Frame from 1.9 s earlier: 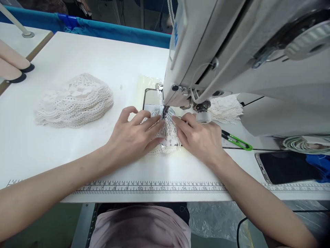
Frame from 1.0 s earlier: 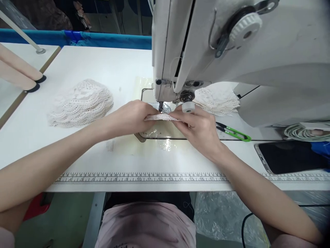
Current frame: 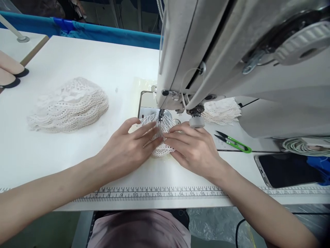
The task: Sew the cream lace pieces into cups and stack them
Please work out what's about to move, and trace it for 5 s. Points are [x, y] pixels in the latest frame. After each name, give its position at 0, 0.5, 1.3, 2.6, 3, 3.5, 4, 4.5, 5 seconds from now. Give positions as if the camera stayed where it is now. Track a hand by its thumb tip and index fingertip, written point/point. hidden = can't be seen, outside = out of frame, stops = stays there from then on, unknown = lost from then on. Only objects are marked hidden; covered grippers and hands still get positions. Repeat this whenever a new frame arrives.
cream lace cup piece: [160, 132] [160, 129] [161, 122] [160, 118] [159, 117] [158, 114] [156, 109] stops
left hand: [151, 143]/[163, 138] [152, 140]/[163, 133] [158, 126]/[161, 129] [155, 131]/[162, 127] [156, 137]/[162, 130] [155, 135]/[161, 129] [154, 130]/[163, 126] [155, 129]/[160, 125] [151, 125]/[153, 116]
right hand: [172, 143]/[164, 145] [171, 138]/[163, 139] [170, 126]/[163, 125] [168, 128]/[163, 128] [165, 133]/[163, 128] [166, 133]/[164, 127] [166, 130]/[165, 121] [166, 129]/[164, 118] [177, 126]/[167, 122]

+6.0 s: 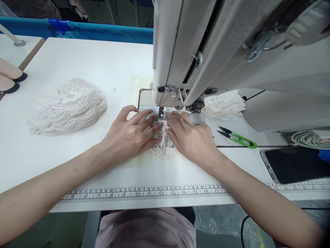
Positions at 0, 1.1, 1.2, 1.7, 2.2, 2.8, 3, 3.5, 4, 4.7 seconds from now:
cream lace cup piece: [162, 136] [162, 130] [165, 130] [164, 130] [162, 127] [161, 124] [161, 121] [159, 116] [158, 112] [153, 104]
left hand: [160, 136]/[164, 126] [158, 147]/[158, 139] [156, 138]/[157, 136] [153, 138]/[161, 131] [154, 135]/[161, 128] [153, 131]/[161, 124] [156, 138]/[163, 129] [157, 135]/[161, 125] [157, 134]/[159, 125] [158, 129]/[160, 116]
right hand: [170, 127]/[168, 121] [167, 139]/[166, 133] [162, 147]/[165, 130] [174, 138]/[163, 137] [171, 136]/[162, 135] [172, 131]/[160, 130] [170, 134]/[160, 132] [170, 131]/[162, 128] [166, 133]/[163, 127] [167, 128]/[166, 118]

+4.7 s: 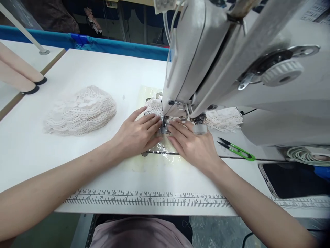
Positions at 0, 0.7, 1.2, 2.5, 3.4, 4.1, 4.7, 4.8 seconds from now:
cream lace cup piece: [159, 112] [150, 131] [155, 147] [152, 153] [152, 156] [153, 149] [156, 147] [156, 147]
left hand: [162, 136]/[165, 123] [157, 147]/[167, 142] [156, 127]/[153, 132] [150, 144]/[148, 151] [154, 146]/[166, 145] [157, 140]/[160, 125] [163, 145]/[167, 136] [162, 145]/[166, 135]
right hand: [170, 135]/[170, 126] [177, 132]/[176, 131] [161, 150]/[166, 147] [172, 147]/[165, 146] [174, 159]/[169, 161] [169, 135]/[166, 138] [176, 136]/[167, 132] [176, 138]/[167, 132]

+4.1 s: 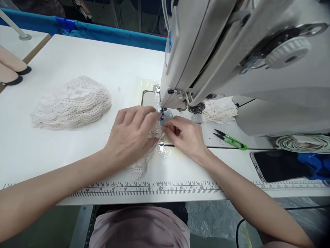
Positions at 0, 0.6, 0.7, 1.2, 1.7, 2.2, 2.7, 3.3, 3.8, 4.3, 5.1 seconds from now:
cream lace cup piece: [152, 141] [155, 140] [154, 139] [154, 137] [154, 134] [156, 131] [157, 126] [160, 119] [158, 124] [156, 120] [153, 115]
left hand: [156, 133]/[158, 117] [161, 138]/[165, 129] [161, 137]/[165, 128] [161, 134]/[165, 126] [162, 134]/[165, 125] [161, 134]/[163, 126] [146, 128]/[151, 133] [164, 121]/[158, 128] [158, 133]/[163, 129] stops
right hand: [167, 128]/[165, 131] [174, 129]/[165, 125] [174, 130]/[165, 124] [173, 129]/[166, 121] [175, 128]/[167, 121] [175, 127]/[167, 120] [167, 135]/[160, 128] [171, 119]/[167, 121] [170, 130]/[166, 132] [171, 128]/[168, 131] [171, 132]/[164, 131]

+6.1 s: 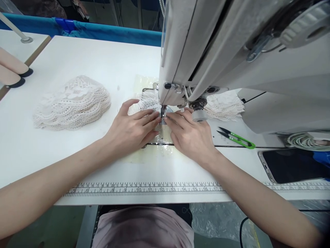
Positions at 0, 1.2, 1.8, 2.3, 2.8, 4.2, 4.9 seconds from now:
cream lace cup piece: [151, 105] [152, 107] [172, 119] [166, 127] [168, 127] [172, 120] [172, 118]
left hand: [157, 128]/[166, 123] [149, 121]/[155, 112] [149, 123]/[163, 121] [153, 128]/[163, 126] [154, 132]/[164, 128] [157, 131]/[163, 130] [156, 128]/[163, 127]
right hand: [175, 126]/[164, 120] [159, 139]/[153, 127] [170, 136]/[161, 133] [167, 131]/[167, 124] [166, 131]/[167, 120] [177, 131]/[166, 130] [176, 131]/[165, 131]

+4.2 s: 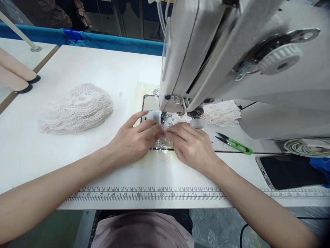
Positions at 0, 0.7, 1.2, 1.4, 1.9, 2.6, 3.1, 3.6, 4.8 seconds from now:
cream lace cup piece: [172, 125] [171, 124] [169, 121] [169, 121] [168, 119] [166, 116] [169, 116] [164, 163] [23, 197]
left hand: [157, 136]/[163, 135] [156, 133]/[163, 133] [152, 130]/[161, 127] [151, 128]/[161, 126] [151, 127]/[160, 125] [149, 122]/[160, 120] [152, 127]/[162, 121] [159, 139]/[161, 139] outside/[13, 175]
right hand: [176, 136]/[166, 135] [175, 137]/[165, 136] [176, 134]/[164, 132] [176, 134]/[165, 130] [176, 133]/[164, 130] [176, 129]/[166, 123] [180, 128]/[168, 123] [171, 163]/[164, 152] [45, 192]/[40, 160]

